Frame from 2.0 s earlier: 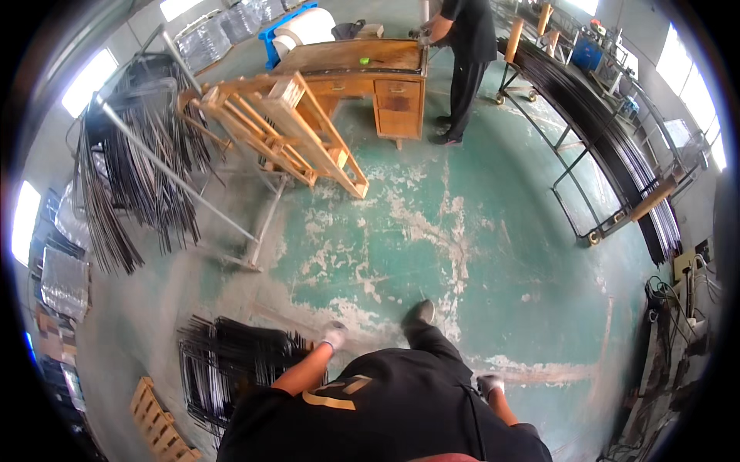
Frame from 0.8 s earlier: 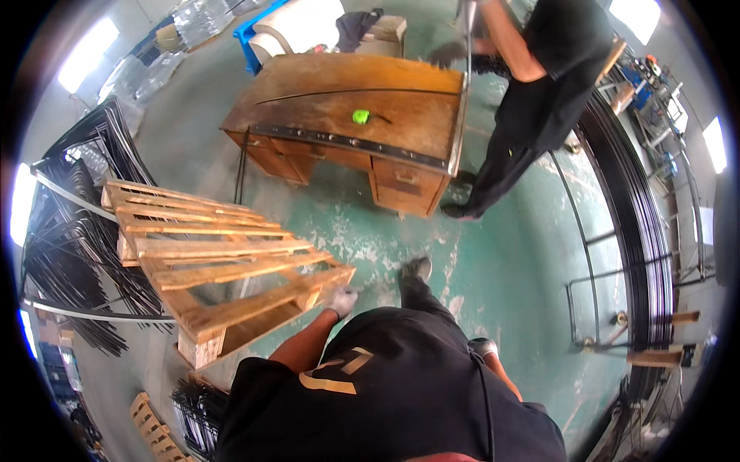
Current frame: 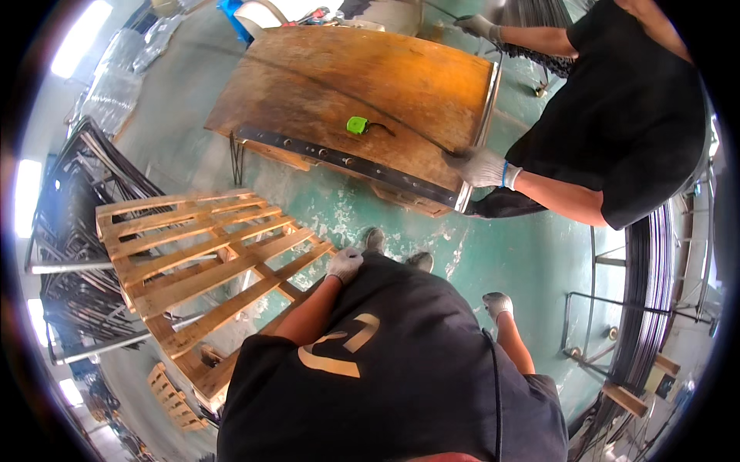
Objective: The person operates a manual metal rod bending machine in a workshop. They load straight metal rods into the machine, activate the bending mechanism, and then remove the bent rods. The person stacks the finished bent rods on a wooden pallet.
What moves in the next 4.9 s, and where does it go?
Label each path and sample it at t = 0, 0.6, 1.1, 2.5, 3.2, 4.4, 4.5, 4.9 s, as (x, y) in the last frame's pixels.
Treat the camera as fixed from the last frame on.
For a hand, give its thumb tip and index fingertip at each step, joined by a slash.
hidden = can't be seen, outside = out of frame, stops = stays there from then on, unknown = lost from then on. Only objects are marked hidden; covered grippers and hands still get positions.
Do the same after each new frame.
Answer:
left hand: (359, 259)/(356, 258) (349, 225)/(348, 228) (352, 237)/(350, 239) (357, 242)/(357, 246) (360, 244)/(360, 246) (356, 239)/(353, 240) (355, 228)/(354, 229) (351, 172)/(348, 163)
right hand: (485, 295)/(486, 295) (471, 297)/(472, 297) (473, 297)/(473, 298) (477, 299)/(477, 300) (479, 297)/(479, 298) (471, 299)/(472, 300) stops

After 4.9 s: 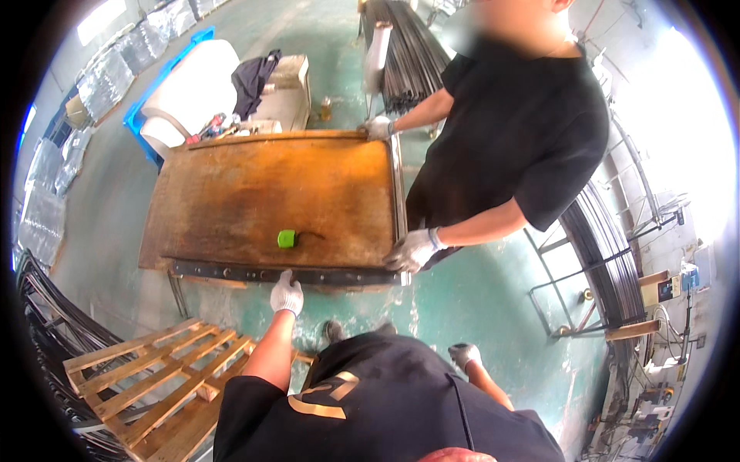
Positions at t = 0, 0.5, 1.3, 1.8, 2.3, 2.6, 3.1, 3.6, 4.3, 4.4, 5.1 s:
green tape measure: (287, 238) (287, 238) (294, 234) (289, 222) (324, 244) hidden hidden hidden hidden hidden hidden
left hand: (295, 281)/(289, 272) (300, 282)/(293, 271) (300, 243)/(292, 232) (295, 226)/(293, 231) (329, 249)/(322, 244) (295, 248)/(290, 234) (419, 342)/(417, 338) (531, 376)/(527, 372) (565, 396)/(560, 391) (569, 399)/(564, 394) (624, 418)/(624, 418)
right hand: (451, 347)/(451, 349) (450, 350)/(452, 353) (461, 361)/(461, 362) (450, 371)/(452, 372) (441, 393)/(444, 393) (442, 392)/(444, 391) (487, 417)/(484, 415) outside outside outside outside

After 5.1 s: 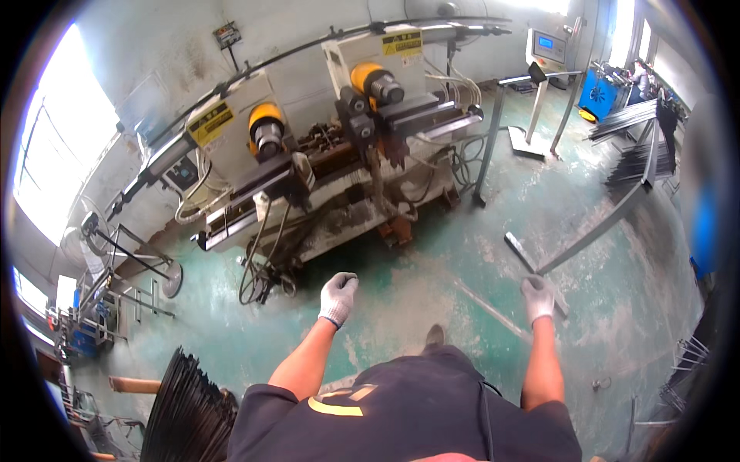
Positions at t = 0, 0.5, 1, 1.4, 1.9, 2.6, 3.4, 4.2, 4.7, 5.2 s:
metal hex key: hidden hidden hidden hidden hidden (195, 260) (139, 280) (127, 231) (131, 196) (132, 201)
left hand: (355, 281)/(355, 278) (340, 119)/(337, 116) (351, 111)/(350, 106) (357, 110)/(353, 103) (345, 191)/(343, 188) (225, 277)/(228, 274) (134, 288)/(136, 287) (129, 234)/(130, 232) (127, 206)/(131, 206) (130, 212)/(129, 209)
right hand: (526, 281)/(525, 280) (448, 62)/(446, 60) (391, 22)/(390, 21) (396, 31)/(400, 31) unknown

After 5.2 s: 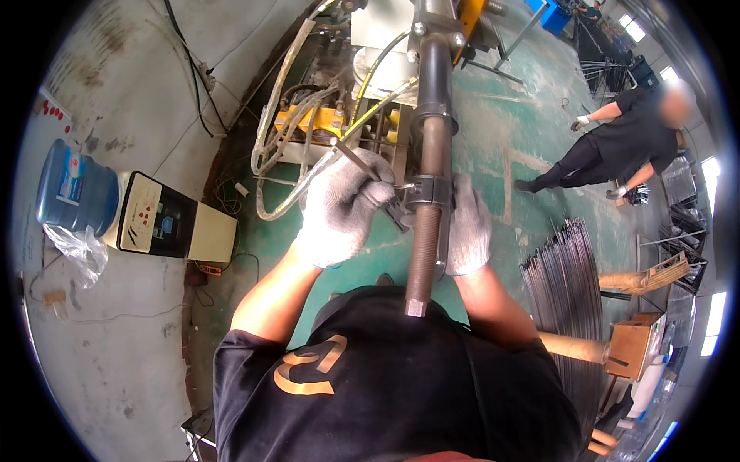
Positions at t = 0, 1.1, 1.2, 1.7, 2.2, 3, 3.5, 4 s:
metal hex key: (361, 164) (377, 134) (382, 124) (402, 124) (401, 136) (389, 142) (380, 146) (387, 139)
left hand: (387, 193)/(383, 185) (392, 172)/(390, 173) (396, 170)/(395, 172) (410, 152)/(412, 156) (421, 45)/(419, 46) (410, 49)/(410, 52) (401, 86)/(400, 85) (391, 90)/(403, 80)
right hand: (421, 199)/(439, 180) (455, 178)/(434, 175) (452, 183)/(438, 177) (428, 194)/(443, 177) (453, 137)/(425, 148) (441, 147)/(422, 150) (436, 152)/(418, 157) (437, 146)/(415, 151)

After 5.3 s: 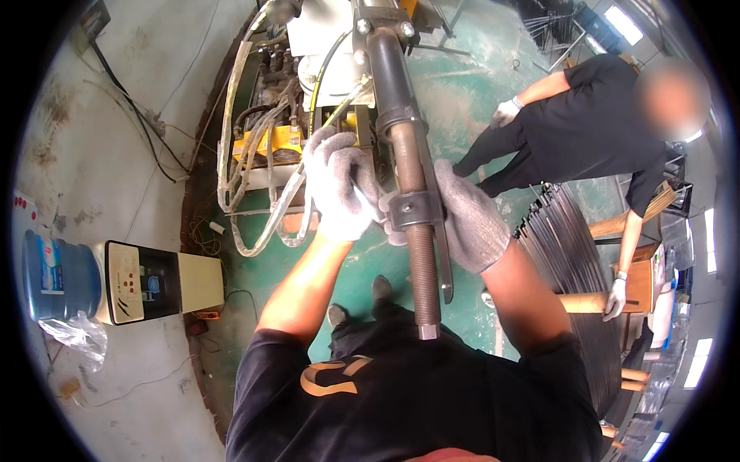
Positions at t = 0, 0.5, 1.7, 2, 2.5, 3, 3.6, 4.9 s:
black stop collar with guide bar: (414, 209) (413, 205) (393, 194) (366, 212) (353, 244) (350, 250) (352, 255) (344, 245)
left hand: (362, 158)/(361, 154) (384, 139)/(385, 134) (333, 196)/(342, 196) (304, 263)/(312, 265) (329, 307)/(326, 310) (335, 321)/(332, 323) (332, 321)/(331, 321) (328, 319)/(329, 316)
right hand: (447, 159)/(401, 179) (429, 166)/(392, 191) (427, 159)/(390, 183) (431, 188)/(382, 190) (426, 219)/(342, 213) (413, 227)/(354, 223) (397, 245)/(359, 224) (412, 231)/(365, 211)

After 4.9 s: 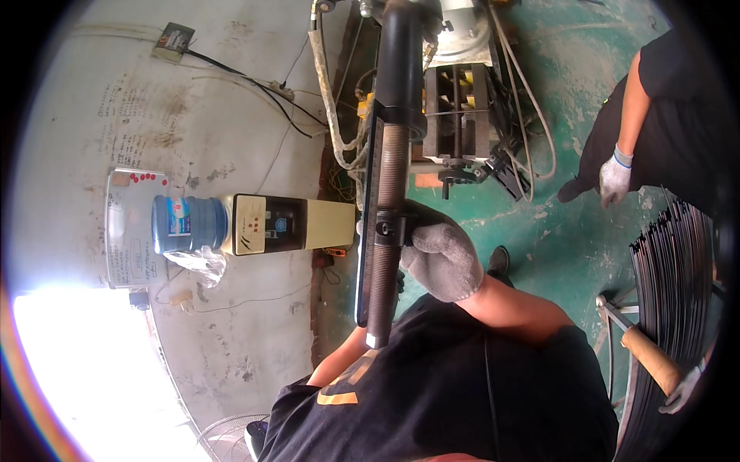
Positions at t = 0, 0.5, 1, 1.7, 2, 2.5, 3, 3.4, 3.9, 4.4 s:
metal hex key: hidden hidden hidden (462, 240) (507, 235) (468, 207) (456, 210) (440, 198) (435, 192) (433, 195)
black stop collar with guide bar: (387, 229) (390, 230) (397, 219) (427, 172) (424, 174) (413, 175) (421, 172) (419, 174) (413, 175) (411, 180)
left hand: (397, 284)/(400, 282) (395, 282)/(398, 280) (396, 267)/(401, 266) (441, 238)/(448, 233) (376, 199)/(421, 189) (371, 178)/(420, 178) (381, 171)/(428, 182) (383, 171)/(422, 185) (389, 174)/(417, 185) (379, 177)/(417, 186)
right hand: (421, 235)/(382, 208) (429, 228)/(359, 205) (415, 237)/(400, 229) (472, 259)/(469, 226) (500, 256)/(506, 217) (489, 224)/(486, 208) (479, 215)/(479, 200) (455, 204)/(448, 191) (463, 191)/(439, 181) (454, 200)/(442, 190)

